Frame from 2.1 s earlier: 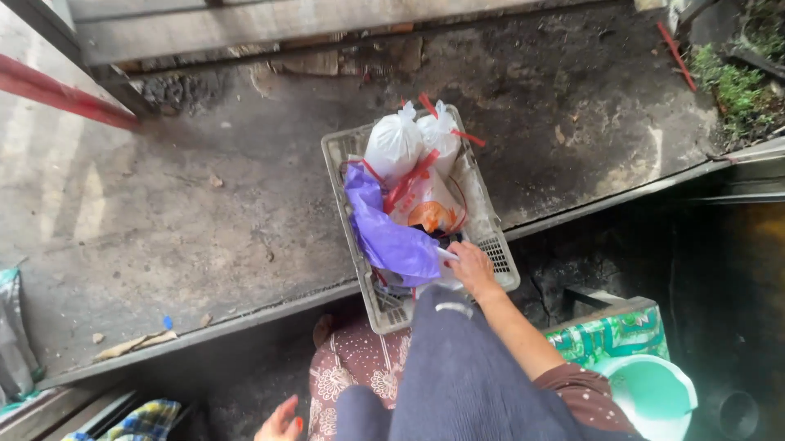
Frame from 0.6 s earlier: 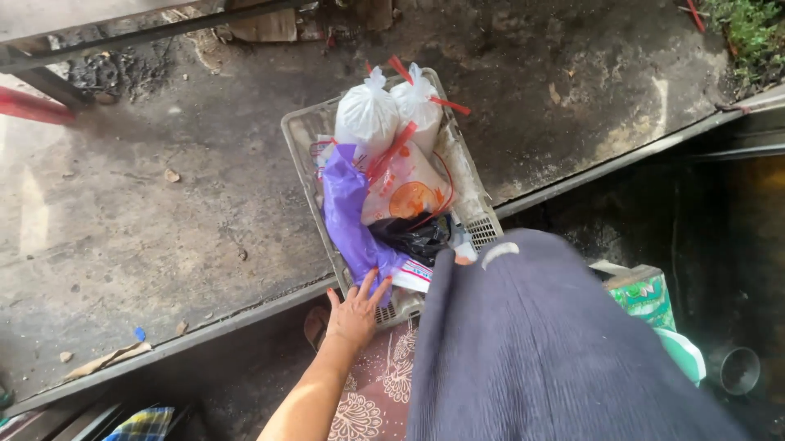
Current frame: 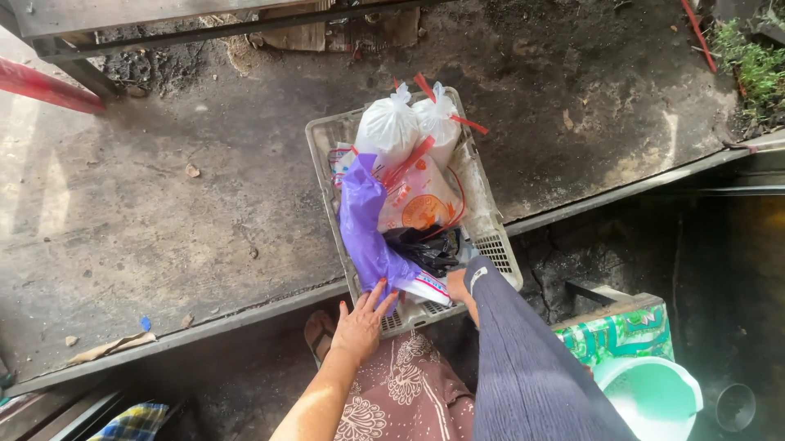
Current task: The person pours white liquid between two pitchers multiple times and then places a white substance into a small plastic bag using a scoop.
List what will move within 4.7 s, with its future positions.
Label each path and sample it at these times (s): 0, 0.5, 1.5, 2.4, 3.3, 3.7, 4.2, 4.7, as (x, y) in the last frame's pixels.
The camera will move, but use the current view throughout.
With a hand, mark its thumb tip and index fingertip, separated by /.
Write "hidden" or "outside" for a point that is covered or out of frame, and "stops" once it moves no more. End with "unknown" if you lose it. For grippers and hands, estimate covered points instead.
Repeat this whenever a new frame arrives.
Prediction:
small clear plastic bag: hidden (434, 286) (324, 243) (308, 323) (303, 366) outside outside outside
red plastic string: (407, 163) (407, 163) (407, 163) (409, 164) (376, 165) (299, 386) outside outside
labelled pack of plastic bags: (429, 287) (432, 280) (481, 267) (481, 267) (481, 267) hidden hidden hidden
left hand: (370, 328)/(393, 294) (367, 308)/(377, 282) (256, 251)/(256, 241) (270, 316)/(275, 302) (261, 380)/(265, 371) outside/(241, 419) outside outside
right hand: (455, 279)/(459, 285) (466, 277)/(468, 277) (411, 219)/(380, 209) (417, 170)/(421, 164) (359, 188)/(356, 172) (234, 423)/(240, 400) outside outside

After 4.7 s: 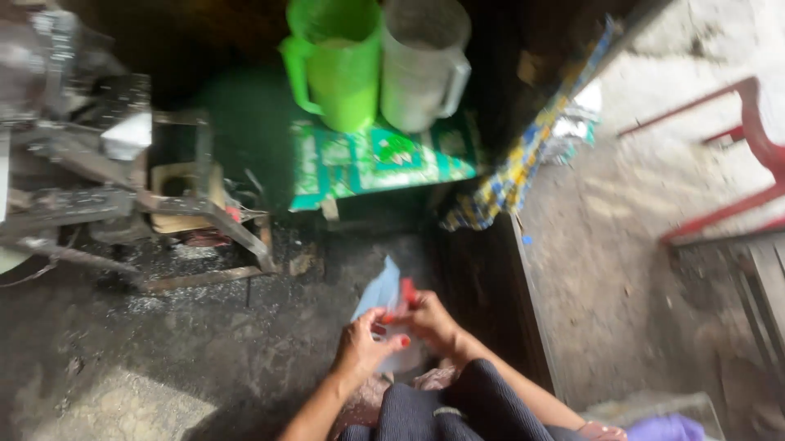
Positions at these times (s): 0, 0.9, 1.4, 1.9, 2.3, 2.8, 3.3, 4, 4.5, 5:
small clear plastic bag: (383, 306) (305, 186) (240, 156) (249, 71) (275, 70) (273, 62) (281, 30) (285, 32) (274, 39) (264, 39)
green plastic pitcher: (334, 59) (334, 59) (334, 59) (360, 91) (360, 113) (366, 117) (403, 66) (387, 37) (362, 6) outside
red plastic string: (406, 294) (406, 171) hidden hidden hidden (402, 78) (429, 3) outside outside outside
left hand: (406, 340)/(384, 311) (296, 227)/(283, 190) (242, 177)/(236, 152) (230, 96)/(243, 54) (272, 99)/(290, 60) (279, 94)/(322, 52) (322, 58)/outside (317, 63)/outside (306, 66)/(297, 0) (295, 68)/(283, 1)
right hand: (387, 322)/(391, 317) (340, 171)/(350, 180) (298, 64)/(294, 58) (345, 95)/(340, 106) (369, 92)/(362, 77) (358, 61)/(384, 93) outside/(413, 13) outside outside outside

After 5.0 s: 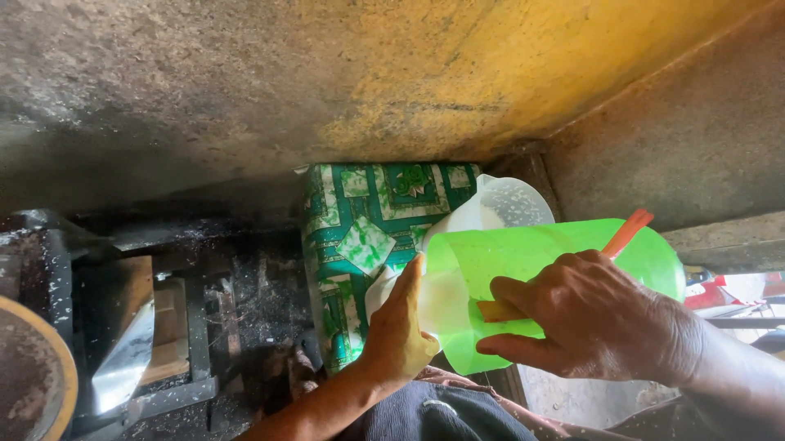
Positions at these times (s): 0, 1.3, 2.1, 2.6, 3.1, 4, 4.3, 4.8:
small clear plastic bag: (386, 294) (426, 303) (425, 308) (429, 303) (449, 312) (429, 318) (434, 317) (426, 320)
green plastic pitcher: (540, 288) (611, 145) (541, 167) stops
red plastic string: (626, 234) (732, 134) (612, 200) (564, 268) (511, 343) (553, 274) (458, 309) (483, 298)
left hand: (428, 333)/(417, 256) (396, 342)/(400, 259) (401, 345)/(398, 264) (404, 334)/(411, 259) (422, 316)/(428, 304) (418, 302)/(417, 296) (440, 321)/(435, 280) (422, 296)/(433, 287)
right hand: (483, 348)/(517, 315) (656, 192)/(676, 198) (603, 209)/(599, 207) (472, 308)/(475, 312) (493, 325)/(490, 310) (445, 326)/(442, 287) (452, 288)/(456, 297) (496, 292)/(482, 273)

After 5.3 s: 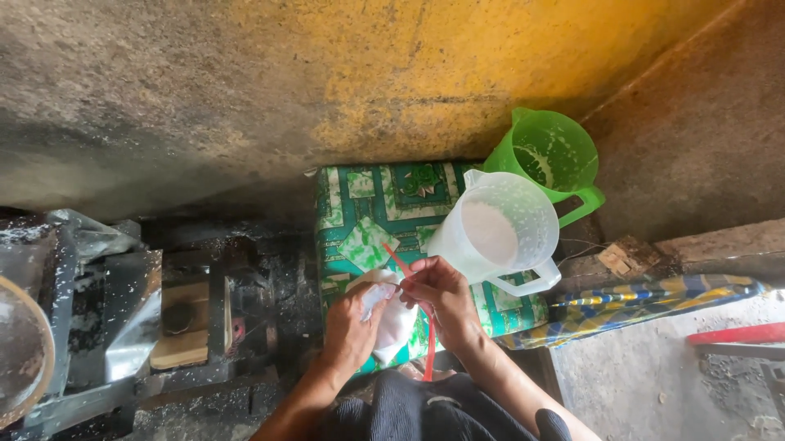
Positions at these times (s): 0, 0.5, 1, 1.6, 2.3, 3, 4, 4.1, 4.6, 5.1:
small clear plastic bag: (390, 318) (388, 315) (397, 307) (380, 320) (394, 306) (391, 319) (392, 306) (401, 311) (390, 310) (407, 308)
red plastic string: (417, 294) (387, 279) (383, 266) (335, 315) (379, 306) (334, 298) (411, 309) (366, 263) (398, 275) (414, 285)
left hand: (387, 297)/(387, 281) (382, 293)/(389, 279) (377, 294)/(380, 277) (378, 337)/(376, 333) (378, 291)/(384, 307) (399, 327)/(401, 309) (393, 302)/(395, 317) (404, 308)/(402, 327) (394, 324)/(408, 310) (420, 273)/(411, 313)
right hand: (405, 286)/(412, 270) (394, 303)/(405, 275) (337, 393)/(330, 351) (349, 290)/(326, 293) (360, 352)/(347, 349) (339, 304)/(337, 311) (406, 354)/(388, 350) (401, 290)/(391, 291) (398, 271)/(406, 284) (374, 373)/(366, 381)

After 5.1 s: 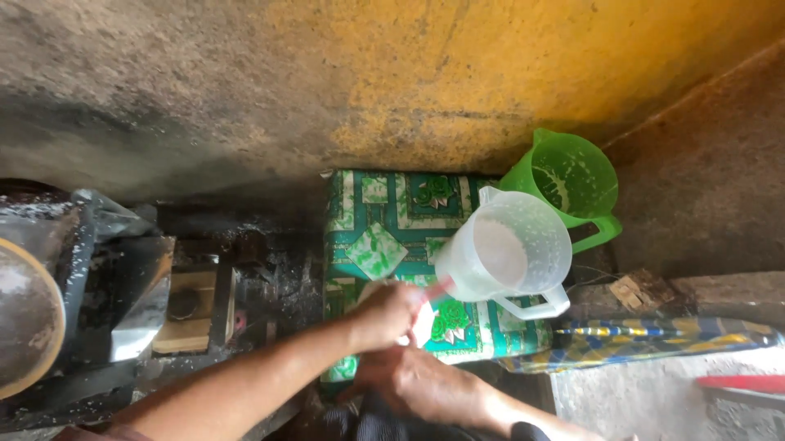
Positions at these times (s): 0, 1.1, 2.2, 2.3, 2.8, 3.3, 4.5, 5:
small clear plastic bag: (413, 318) (404, 330) (411, 322) (409, 319) (408, 320) (407, 330) (399, 319) (393, 321)
red plastic string: (423, 296) (408, 303) (407, 296) (407, 301) (417, 328) (403, 323) (406, 318) (416, 344)
left hand: (429, 284)/(417, 324) (420, 314)/(415, 299) (405, 319)/(405, 303) (403, 315)/(404, 303) (416, 332)/(420, 305) (387, 303)/(393, 295) (413, 326)/(412, 340) (414, 344)/(409, 347)
right hand: (376, 381)/(366, 388) (411, 294)/(408, 299) (411, 287)/(415, 287) (413, 295)/(414, 300) (431, 321)/(419, 323) (422, 355)/(420, 366) (428, 370)/(426, 380) (417, 329)/(419, 334)

